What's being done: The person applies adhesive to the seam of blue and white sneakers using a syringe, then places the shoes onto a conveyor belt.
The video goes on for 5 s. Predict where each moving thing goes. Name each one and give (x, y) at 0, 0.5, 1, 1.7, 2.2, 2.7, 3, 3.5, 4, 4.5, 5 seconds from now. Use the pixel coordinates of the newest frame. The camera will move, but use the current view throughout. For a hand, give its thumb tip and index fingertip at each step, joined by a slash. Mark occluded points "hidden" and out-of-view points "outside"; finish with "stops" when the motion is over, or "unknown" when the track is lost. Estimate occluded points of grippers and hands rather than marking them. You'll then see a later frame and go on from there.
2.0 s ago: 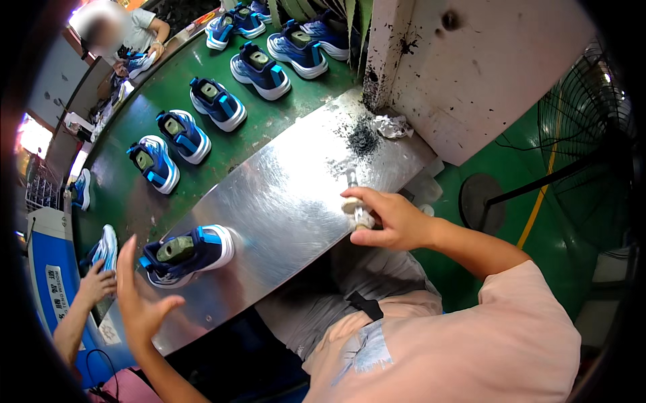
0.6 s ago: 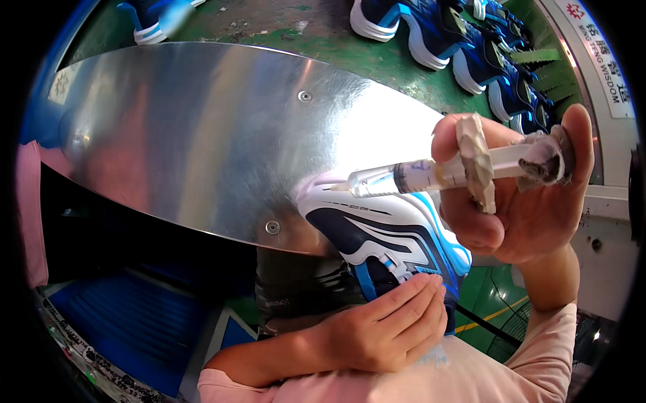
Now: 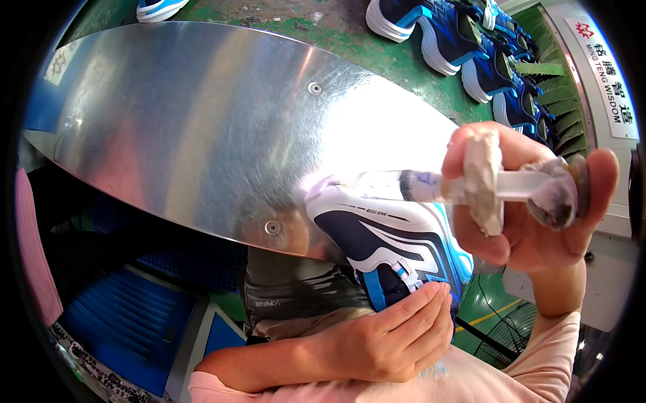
clear glue syringe with taped grip: (454, 187) (486, 220) (472, 260) (461, 295) (449, 277) (451, 227) (464, 214) (476, 238) (408, 269) (430, 171) (491, 252)
blue and white sneaker: (394, 247) (373, 237) (358, 235) (351, 240) (340, 223) (368, 168) (395, 179) (397, 201) (360, 191) (337, 214) (351, 243)
left hand: (430, 329)/(436, 315) (413, 319)/(424, 311) (387, 314)/(400, 309) (359, 303)/(374, 299) (340, 298)/(355, 251) (354, 202)/(398, 133) (396, 164)/(410, 107) (423, 146)/(401, 113) (410, 119)/(387, 98) (342, 241)/(361, 244) (363, 297)/(375, 296)
right hand: (627, 140)/(448, 157) (608, 231)/(486, 203) (569, 284)/(469, 246) (549, 315)/(460, 283) (523, 291)/(441, 269) (505, 244)/(420, 214) (511, 241)/(428, 207) (514, 285)/(449, 224) (428, 345)/(411, 259) (485, 136)/(423, 160) (576, 241)/(465, 236)

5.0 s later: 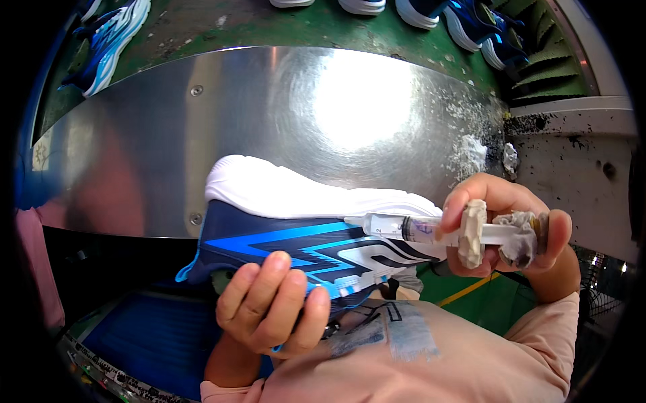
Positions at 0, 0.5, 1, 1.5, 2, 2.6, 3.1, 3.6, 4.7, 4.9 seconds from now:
clear glue syringe with taped grip: (449, 232) (462, 246) (457, 243) (447, 251) (414, 245) (454, 181) (447, 171) (446, 169) (406, 148) (407, 154)
blue and white sneaker: (308, 232) (285, 226) (252, 216) (244, 194) (258, 152) (201, 73) (209, 1) (209, 1) outside outside
blue and white sneaker: (109, 45) (109, 45) (109, 45) (109, 45) (109, 45) (109, 45) (109, 45) (113, 53) (141, 140) (141, 140)
left hand: (317, 289)/(321, 289) (258, 268)/(254, 273) (232, 248)/(188, 230) (212, 228)/(172, 176) (199, 181)/(208, 81) (168, 78)/(179, 31) (188, 5)/outside (107, 67)/(95, 65) outside/(166, 1) (103, 94)/(140, 29)
right hand: (588, 211)/(426, 208) (578, 274)/(452, 231) (547, 257)/(438, 236) (539, 304)/(436, 245) (470, 355)/(414, 241) (423, 263)/(442, 181) (411, 195)/(445, 165) (411, 191)/(442, 161) (370, 180)/(400, 143) (375, 189)/(401, 146)

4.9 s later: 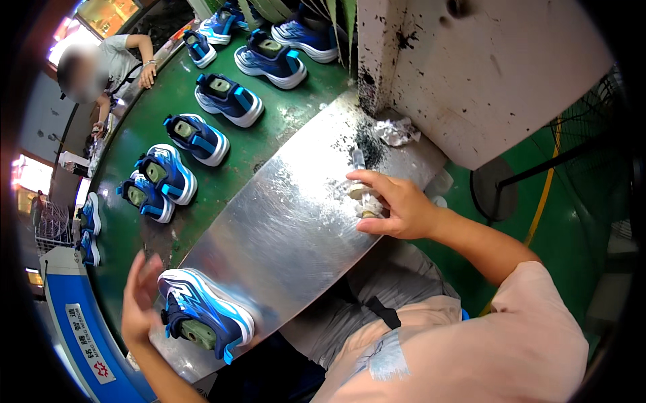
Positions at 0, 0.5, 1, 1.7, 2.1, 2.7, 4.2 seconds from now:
clear glue syringe with taped grip: (363, 187) (372, 177) (465, 131) (391, 196) (388, 209) (477, 171) (498, 182)
blue and white sneaker: (205, 312) (234, 276) (342, 281) (433, 221) (437, 214) (418, 244) (412, 255)
left hand: (163, 303)/(149, 252) (232, 303)/(211, 264) (390, 293)/(390, 281) (512, 233)/(508, 218) (519, 227)/(512, 215) (495, 261)/(497, 247) (447, 294)/(408, 279)
right hand: (363, 232)/(355, 186) (366, 209)/(360, 173) (480, 133)/(461, 116) outside/(351, 203) outside/(356, 218) (569, 30)/(458, 163) (549, 117)/(488, 183)

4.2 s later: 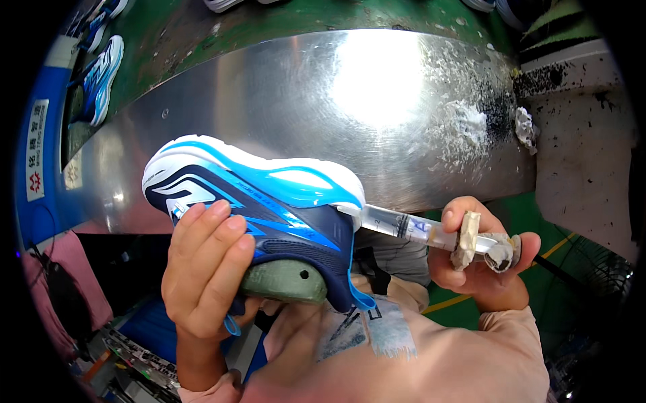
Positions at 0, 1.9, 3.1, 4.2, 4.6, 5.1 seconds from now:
clear glue syringe with taped grip: (439, 234) (329, 275) (475, 328) (387, 306) (354, 318) (312, 300)
blue and white sneaker: (262, 212) (260, 195) (296, 268) (206, 221) (213, 201) (192, 161)
left hand: (274, 281)/(244, 230) (263, 147)/(230, 117) (290, 323)/(263, 338) (189, 251)/(130, 224) (180, 231)/(133, 173) (158, 192)/(149, 103)
right hand: (562, 235)/(427, 223) (405, 341)/(340, 245) unknown

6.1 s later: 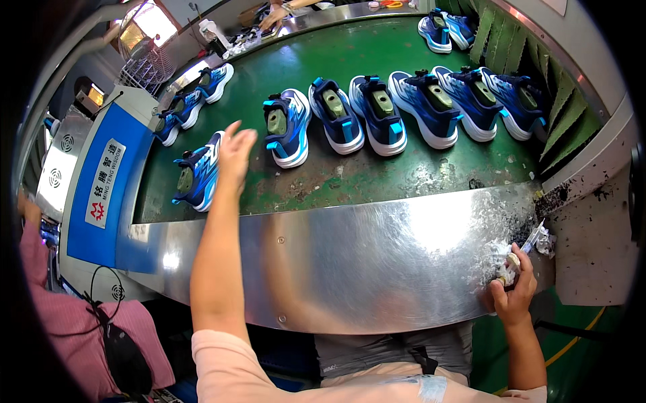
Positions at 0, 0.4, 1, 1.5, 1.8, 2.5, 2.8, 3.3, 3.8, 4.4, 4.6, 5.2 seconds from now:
clear glue syringe with taped grip: (519, 255) (524, 260) (514, 233) (527, 207) (533, 213) (412, 212) (393, 209) (379, 227) (465, 249) (486, 294) (493, 311) (492, 322)
blue and white sneaker: (198, 173) (212, 173) (280, 237) (328, 222) (382, 278) (408, 286) (417, 286) (413, 289) (395, 285) (382, 294) (378, 294) (361, 300)
left hand: (256, 134)/(238, 123) (221, 171)/(204, 173) (316, 258)/(281, 223) (350, 235)/(347, 209) (402, 303)/(407, 292) (448, 331)/(453, 323) (467, 340)/(470, 326) (463, 343)/(467, 330) (439, 343)/(448, 333) (403, 337)/(413, 330) (395, 335)/(403, 327) (351, 342)/(358, 314)
right hand: (492, 283)/(517, 249) (496, 273)/(513, 244) (490, 237)/(496, 214) (508, 217)/(506, 200) (534, 219)/(527, 207) (466, 92)/(385, 195) (427, 82)/(359, 196) (424, 59)/(362, 211) (605, 160)/(454, 228) (612, 257)/(479, 278) (604, 289)/(484, 296) (587, 305)/(484, 315)

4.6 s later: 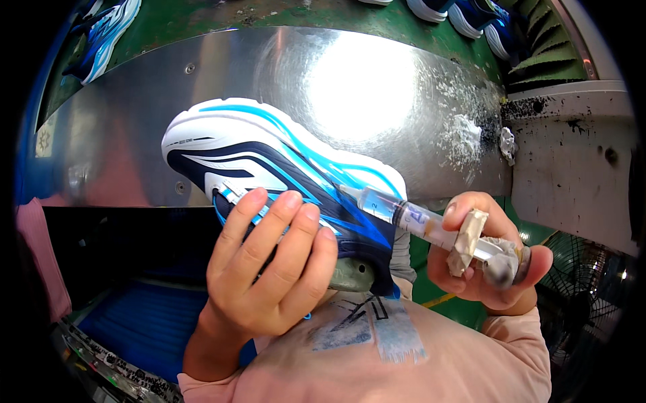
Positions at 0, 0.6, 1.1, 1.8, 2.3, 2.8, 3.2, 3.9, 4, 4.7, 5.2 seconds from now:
clear glue syringe with taped grip: (440, 231) (431, 242) (393, 218) (379, 193) (308, 247) (383, 169) (290, 61) (337, 83) (353, 84) (419, 145) (396, 141)
blue and white sneaker: (290, 188) (268, 196) (226, 179) (245, 156) (246, 157) (297, 170) (252, 144) (247, 150) (247, 156) (225, 157) (202, 144)
left hand: (313, 244)/(322, 233) (259, 254)/(264, 216) (200, 216)/(204, 137) (251, 172)/(230, 87) (273, 126)/(229, 95) (283, 159)/(324, 92) (224, 159)/(232, 141) (249, 198)/(249, 192) (244, 199)/(239, 195) (209, 190)/(174, 171) (181, 173)/(143, 129)
right hand: (577, 255)/(424, 208) (538, 257)/(420, 231) (491, 226)/(371, 209) (462, 243)/(345, 180) (307, 375)/(310, 231) (437, 165)/(371, 144) (328, 13)/(262, 63) outside/(336, 95) outside/(346, 93) (547, 142)/(408, 133) (526, 156)/(376, 141)

